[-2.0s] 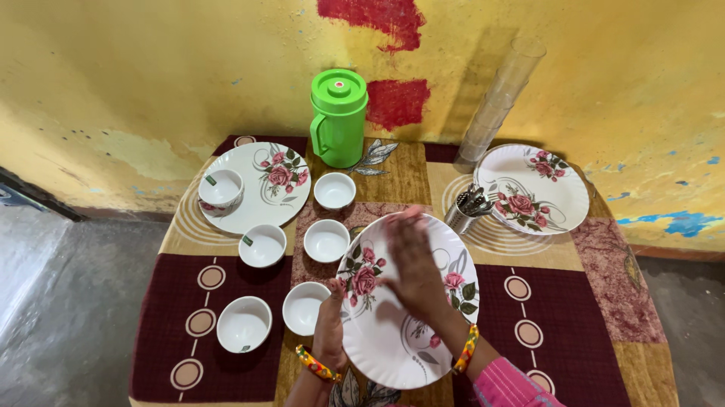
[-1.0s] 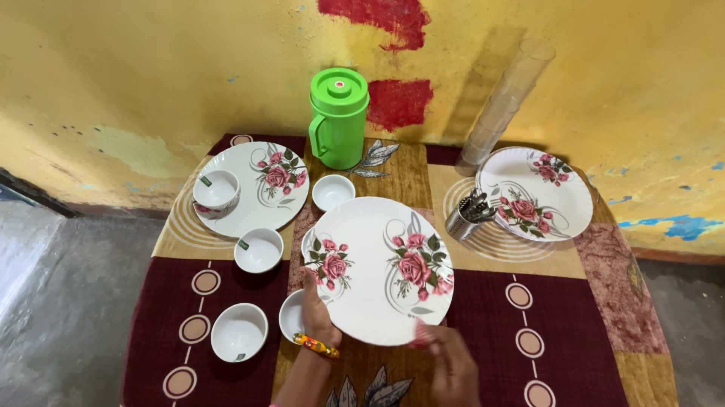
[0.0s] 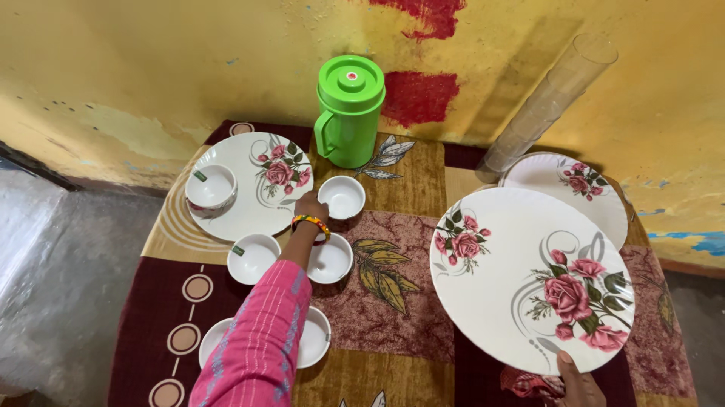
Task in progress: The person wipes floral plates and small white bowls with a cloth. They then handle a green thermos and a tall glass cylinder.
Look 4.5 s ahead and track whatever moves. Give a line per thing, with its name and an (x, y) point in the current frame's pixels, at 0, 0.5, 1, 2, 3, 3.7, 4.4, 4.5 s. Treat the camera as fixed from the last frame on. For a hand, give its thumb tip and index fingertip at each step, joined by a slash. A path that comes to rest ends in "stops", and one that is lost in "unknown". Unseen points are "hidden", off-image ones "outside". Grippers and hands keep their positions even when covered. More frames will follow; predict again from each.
white plate with rose pattern: (530, 279) (497, 242) (429, 213) (394, 193) stops
pink checked cloth: (530, 383) (510, 345) (451, 284) (430, 264) (470, 404) (428, 387) (413, 375) (412, 373)
green thermos jug: (349, 112) (349, 112) (352, 114) (316, 144) (467, 261) stops
small white bowl: (341, 198) (404, 295) (408, 297) (408, 297) (443, 365) (395, 346) (350, 190) (351, 190)
left hand: (329, 201)/(320, 196) (387, 272)/(402, 264) (332, 115)/(303, 105) (270, 190)/(271, 175) (433, 287)/(430, 271) (372, 340)/(369, 327) (333, 193)/(327, 193) (334, 194)/(328, 196)
right hand: (566, 345)/(554, 345) (542, 313)/(525, 307) (466, 251)/(455, 255) (425, 229)/(431, 242) (465, 373)/(472, 384) (428, 353)/(426, 364) (417, 334)/(429, 357) (417, 333)/(430, 358)

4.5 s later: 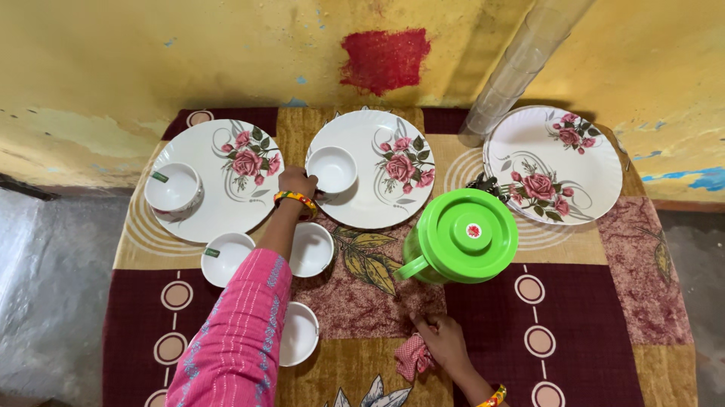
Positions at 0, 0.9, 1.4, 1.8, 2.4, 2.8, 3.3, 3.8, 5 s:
white plate with rose pattern: (370, 168) (370, 168) (370, 168) (370, 168) (370, 168) (370, 168) (373, 167) (369, 165) (392, 173)
pink checked cloth: (412, 356) (444, 322) (420, 366) (385, 370) (407, 365) (392, 272) (387, 232) (388, 233) (407, 253)
green thermos jug: (459, 237) (457, 251) (416, 300) (340, 298) (108, 313) (108, 319) (98, 315) stops
small white bowl: (332, 171) (349, 179) stops
left hand: (314, 177)/(308, 179) (438, 319)/(428, 214) (401, 367)/(370, 282) (317, 370)/(266, 309) (121, 349)/(49, 339) (126, 357)/(50, 344) (241, 322)/(225, 303) (166, 200)/(177, 214) (186, 201)/(135, 214)
right hand: (413, 316)/(430, 338) (446, 302)/(485, 271) (417, 349)/(428, 327) (379, 353)/(387, 308) (399, 348)/(400, 324) (407, 250)/(399, 255) (400, 214)/(401, 217) (397, 212)/(403, 214) (428, 236)/(431, 238)

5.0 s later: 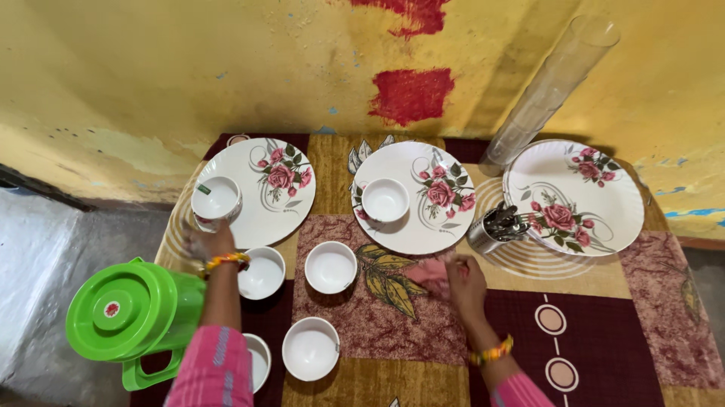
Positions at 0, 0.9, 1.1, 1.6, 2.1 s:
pink checked cloth: (429, 275) (471, 340) (508, 278) (575, 100) (571, 88)
small white bowl: (331, 268) (365, 266) (423, 318) (453, 348) (453, 348)
left hand: (225, 219)/(180, 229) (368, 287)/(378, 291) (416, 337)/(418, 347) (451, 296)/(446, 271) (427, 265)/(426, 259)
right hand: (450, 258)/(452, 260) (481, 321)/(480, 333) (521, 257)/(525, 242) (581, 70)/(626, 1) (578, 59)/(590, 58)

